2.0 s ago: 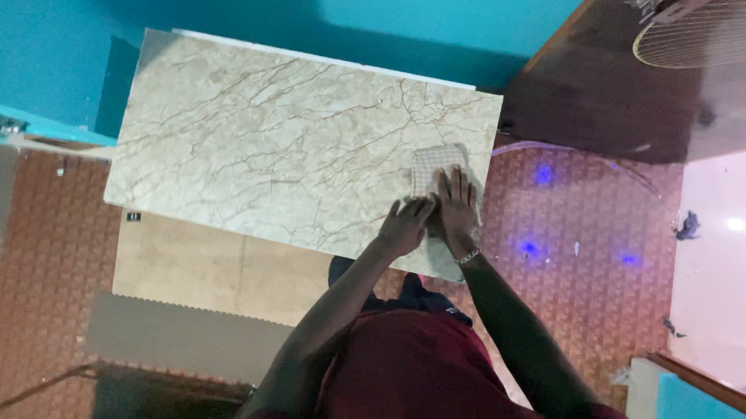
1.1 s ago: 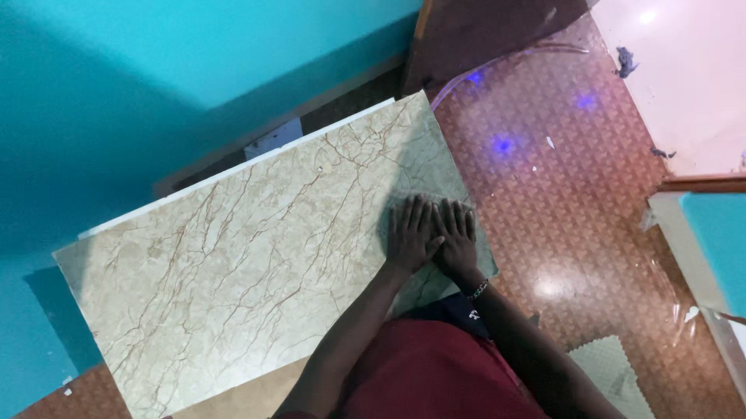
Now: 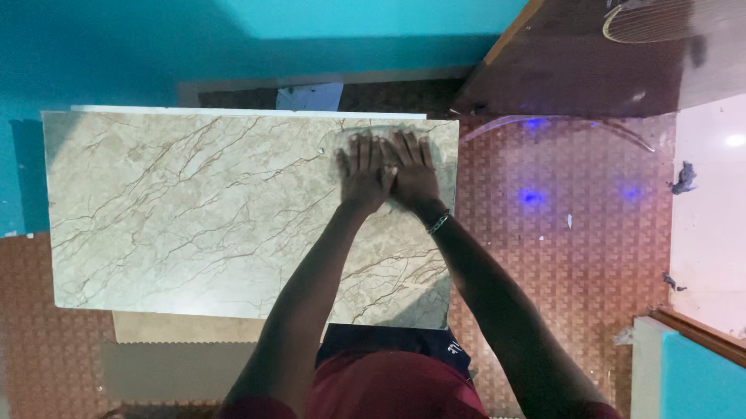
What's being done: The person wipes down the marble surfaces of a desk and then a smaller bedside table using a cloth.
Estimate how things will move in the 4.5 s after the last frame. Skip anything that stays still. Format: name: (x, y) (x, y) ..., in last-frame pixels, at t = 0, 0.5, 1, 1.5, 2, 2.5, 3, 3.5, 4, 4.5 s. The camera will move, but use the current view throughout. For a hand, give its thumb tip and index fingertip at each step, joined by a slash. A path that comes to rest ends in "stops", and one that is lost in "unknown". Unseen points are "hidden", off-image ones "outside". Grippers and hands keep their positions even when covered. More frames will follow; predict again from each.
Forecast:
beige checked cloth: (387, 157) (390, 253) (298, 277) (397, 306) (273, 292) (369, 272) (378, 188) (382, 138) (411, 231) (310, 304)
left hand: (393, 169)/(375, 139) (397, 277)/(392, 241) (310, 288)/(294, 257) (400, 326)/(403, 292) (281, 302)/(265, 276) (371, 284)/(370, 255) (379, 201)/(371, 171) (383, 147)/(373, 118) (414, 243)/(418, 215) (311, 312)/(305, 286)
right hand: (382, 172)/(385, 139) (390, 270)/(402, 245) (302, 296)/(298, 269) (387, 320)/(409, 297) (276, 310)/(269, 284) (369, 286)/(378, 262) (375, 205)/(380, 174) (382, 150)/(385, 120) (410, 247)/(428, 222) (310, 318)/(313, 291)

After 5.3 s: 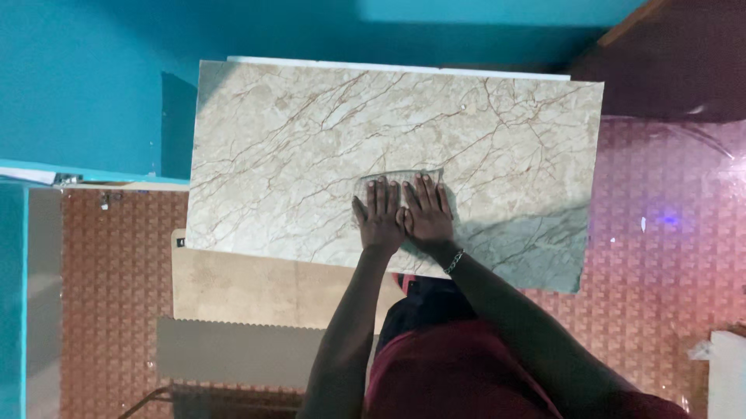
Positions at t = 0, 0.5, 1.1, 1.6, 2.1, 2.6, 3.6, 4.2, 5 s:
beige checked cloth: (401, 198) (430, 130) (363, 80) (288, 121) (229, 77) (207, 189) (340, 252) (356, 227) (340, 106)
left hand: (403, 209)/(393, 183) (430, 146)/(426, 117) (363, 91)/(361, 62) (290, 134)/(283, 107) (231, 87)/(218, 66) (214, 199)/(191, 185) (340, 265)/(332, 237) (352, 246)/(351, 210) (337, 123)/(338, 94)
right hand: (406, 210)/(407, 183) (431, 143)/(440, 118) (360, 82)/(375, 51) (288, 133)/(293, 99) (235, 87)/(228, 54) (211, 197)/(195, 170) (345, 268)/(347, 236) (354, 243)/(366, 213) (340, 123)/(359, 94)

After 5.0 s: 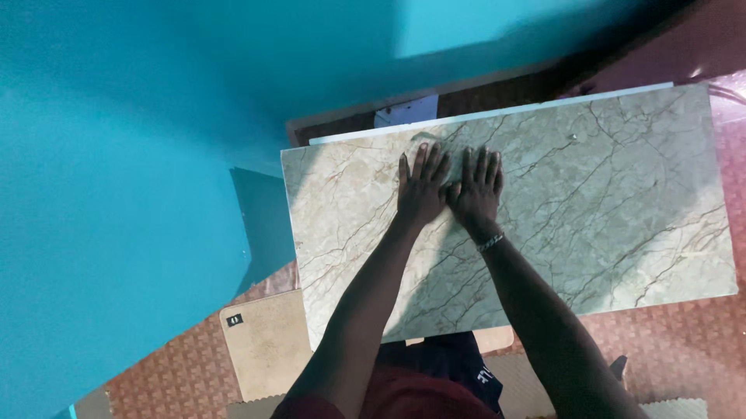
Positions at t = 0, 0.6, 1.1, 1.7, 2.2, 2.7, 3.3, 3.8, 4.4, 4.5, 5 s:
beige checked cloth: (450, 166) (337, 181) (367, 279) (443, 306) (374, 341) (414, 313) (333, 274) (335, 239) (362, 233) (360, 205) (337, 259)
left hand: (452, 186)/(447, 155) (339, 197)/(324, 169) (377, 297)/(358, 264) (446, 323)/(439, 291) (385, 356)/(361, 329) (414, 344)/(411, 303) (343, 289)/(321, 259) (350, 252)/(326, 223) (370, 249)/(351, 218) (370, 222)/(352, 189) (347, 275)/(327, 245)
right hand: (453, 183)/(469, 149) (344, 193)/(341, 158) (381, 291)/(377, 261) (450, 324)/(462, 298) (389, 351)/(384, 324) (418, 331)/(433, 301) (339, 287)/(341, 255) (345, 249)/(350, 217) (369, 247)/(376, 217) (370, 219)/(378, 190) (343, 273)/(350, 240)

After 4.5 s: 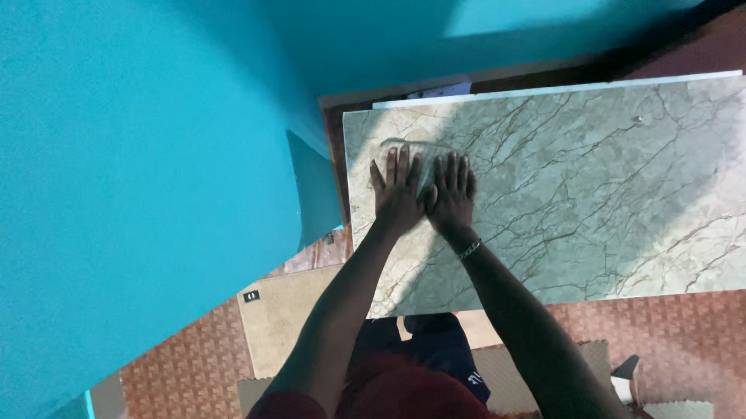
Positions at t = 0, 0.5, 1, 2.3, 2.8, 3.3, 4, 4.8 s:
beige checked cloth: (423, 172) (398, 224) (409, 120) (582, 285) (633, 205) (657, 121) (709, 131) outside
left hand: (433, 189)/(417, 155) (407, 240)/(389, 209) (417, 136)/(398, 101) (574, 306)/(575, 271) (636, 223)/(622, 191) (655, 132)/(638, 103) (714, 144)/(690, 122) outside
right hand: (431, 187)/(441, 158) (403, 238)/(412, 206) (416, 130)/(424, 101) (591, 301)/(608, 272) (637, 219)/(658, 190) (663, 130)/(673, 98) (721, 138)/(720, 106) outside

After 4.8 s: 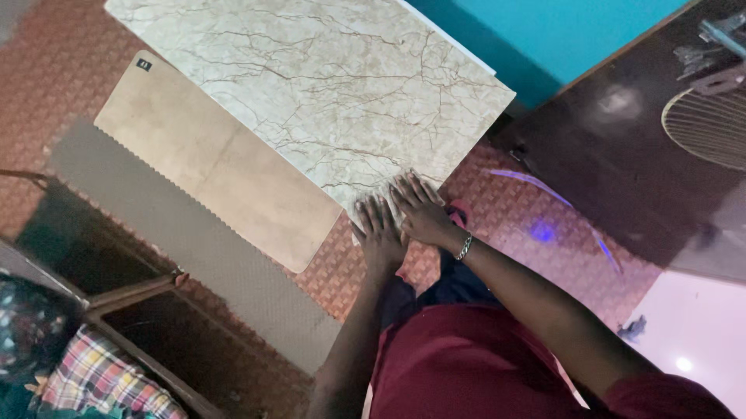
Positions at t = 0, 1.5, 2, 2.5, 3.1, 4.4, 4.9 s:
beige checked cloth: (394, 205) (438, 185) (455, 157) (433, 148) (400, 173) (411, 175) (388, 205)
left hand: (409, 230)/(382, 199) (441, 189)/(423, 182) (463, 168)/(452, 162) (431, 159)/(423, 152) (408, 179)/(391, 183) (415, 183)/(403, 181) (389, 214)/(375, 222)
right hand: (404, 222)/(392, 189) (446, 187)/(430, 169) (464, 152)/(467, 136) (436, 157)/(442, 132) (408, 170)/(400, 160) (414, 182)/(413, 174) (399, 210)/(386, 209)

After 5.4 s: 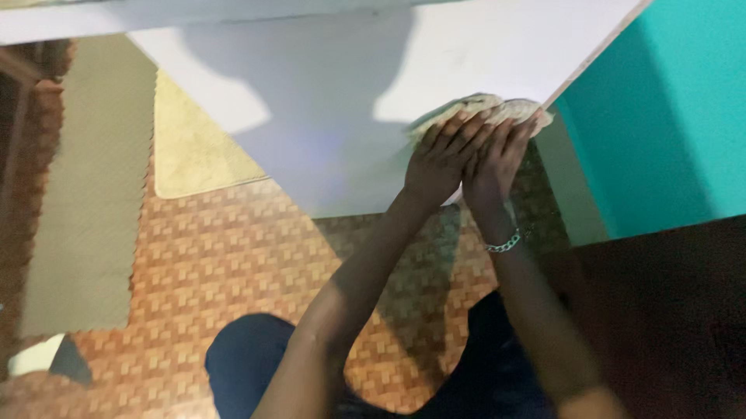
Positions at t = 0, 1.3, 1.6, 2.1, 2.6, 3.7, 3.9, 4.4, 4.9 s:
beige checked cloth: (483, 121) (379, 99) (432, 57) outside outside outside outside outside outside
left hand: (464, 154)/(482, 127) (375, 125)/(367, 88) (404, 92)/(409, 41) (328, 55)/outside (501, 10)/outside outside outside outside outside
right hand: (473, 148)/(501, 124) (397, 130)/(388, 92) (458, 101)/(446, 50) (414, 23)/outside (545, 23)/outside outside outside outside outside

